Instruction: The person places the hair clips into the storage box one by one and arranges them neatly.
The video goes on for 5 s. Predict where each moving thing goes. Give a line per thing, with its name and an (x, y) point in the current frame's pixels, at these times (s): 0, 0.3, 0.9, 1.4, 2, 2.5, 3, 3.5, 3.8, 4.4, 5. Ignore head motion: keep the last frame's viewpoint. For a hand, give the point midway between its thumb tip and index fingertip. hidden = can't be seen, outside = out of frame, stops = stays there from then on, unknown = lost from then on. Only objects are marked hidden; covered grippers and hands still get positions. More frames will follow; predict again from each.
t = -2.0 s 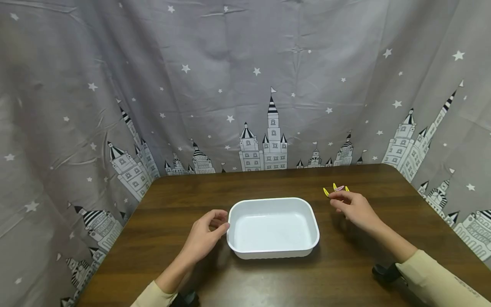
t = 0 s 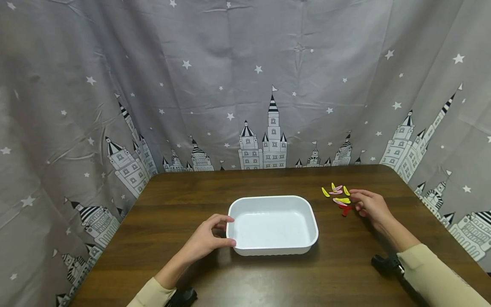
right hand: (339, 192) (340, 196) (339, 205) (338, 207) (334, 209) (336, 212) (338, 211) stops

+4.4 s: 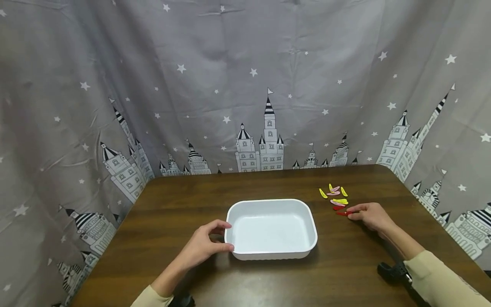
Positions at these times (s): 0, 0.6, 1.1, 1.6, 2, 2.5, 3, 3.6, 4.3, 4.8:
red hair clip: (343, 214) (342, 214) (343, 214) (343, 215) (343, 214) (342, 212) (340, 205) (334, 197) (330, 196) (327, 195)
right hand: (337, 213) (337, 214) (337, 215) (337, 215) (337, 214) (336, 213) (334, 206) (331, 199) (323, 198) (318, 196)

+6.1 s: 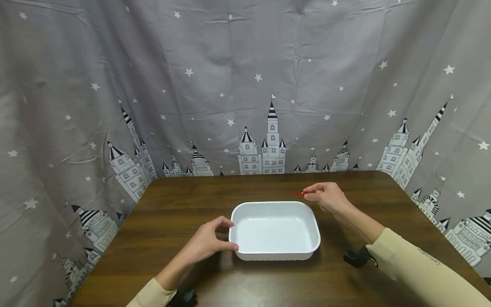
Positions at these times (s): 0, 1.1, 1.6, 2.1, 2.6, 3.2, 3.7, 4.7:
red hair clip: (300, 194) (280, 197) (267, 201) (259, 209) (253, 213) (250, 223) stops
right hand: (294, 194) (274, 197) (262, 202) (255, 208) (249, 213) (246, 222) stops

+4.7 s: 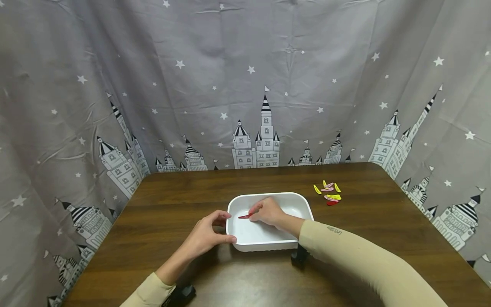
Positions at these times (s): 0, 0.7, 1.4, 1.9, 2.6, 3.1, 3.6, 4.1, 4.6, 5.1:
right hand: (240, 217) (240, 217) (240, 216) (241, 214) (249, 204) (263, 192) (284, 182) (304, 175) (319, 174) (328, 180)

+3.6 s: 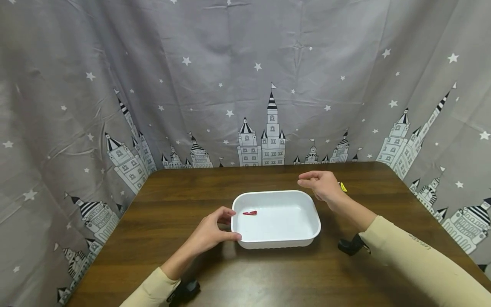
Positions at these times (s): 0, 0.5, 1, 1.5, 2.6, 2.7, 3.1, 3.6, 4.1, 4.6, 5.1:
right hand: (290, 180) (309, 174) (325, 173) (334, 179) (335, 189) stops

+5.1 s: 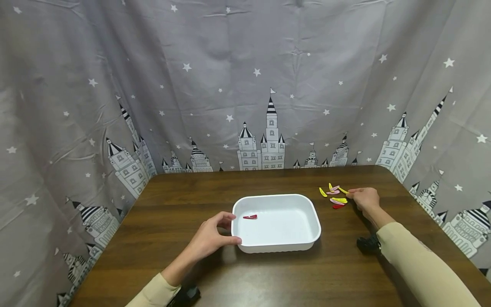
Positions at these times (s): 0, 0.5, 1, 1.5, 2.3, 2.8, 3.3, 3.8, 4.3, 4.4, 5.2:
yellow hair clip: (344, 191) (344, 190) (342, 188) (335, 184) (316, 182) (300, 183) (287, 188) (276, 194) (267, 202) (265, 203) (257, 211)
right hand: (337, 193) (338, 192) (337, 190) (330, 186) (311, 184) (298, 185) (284, 189) (273, 195) (263, 203) (261, 204) (253, 212)

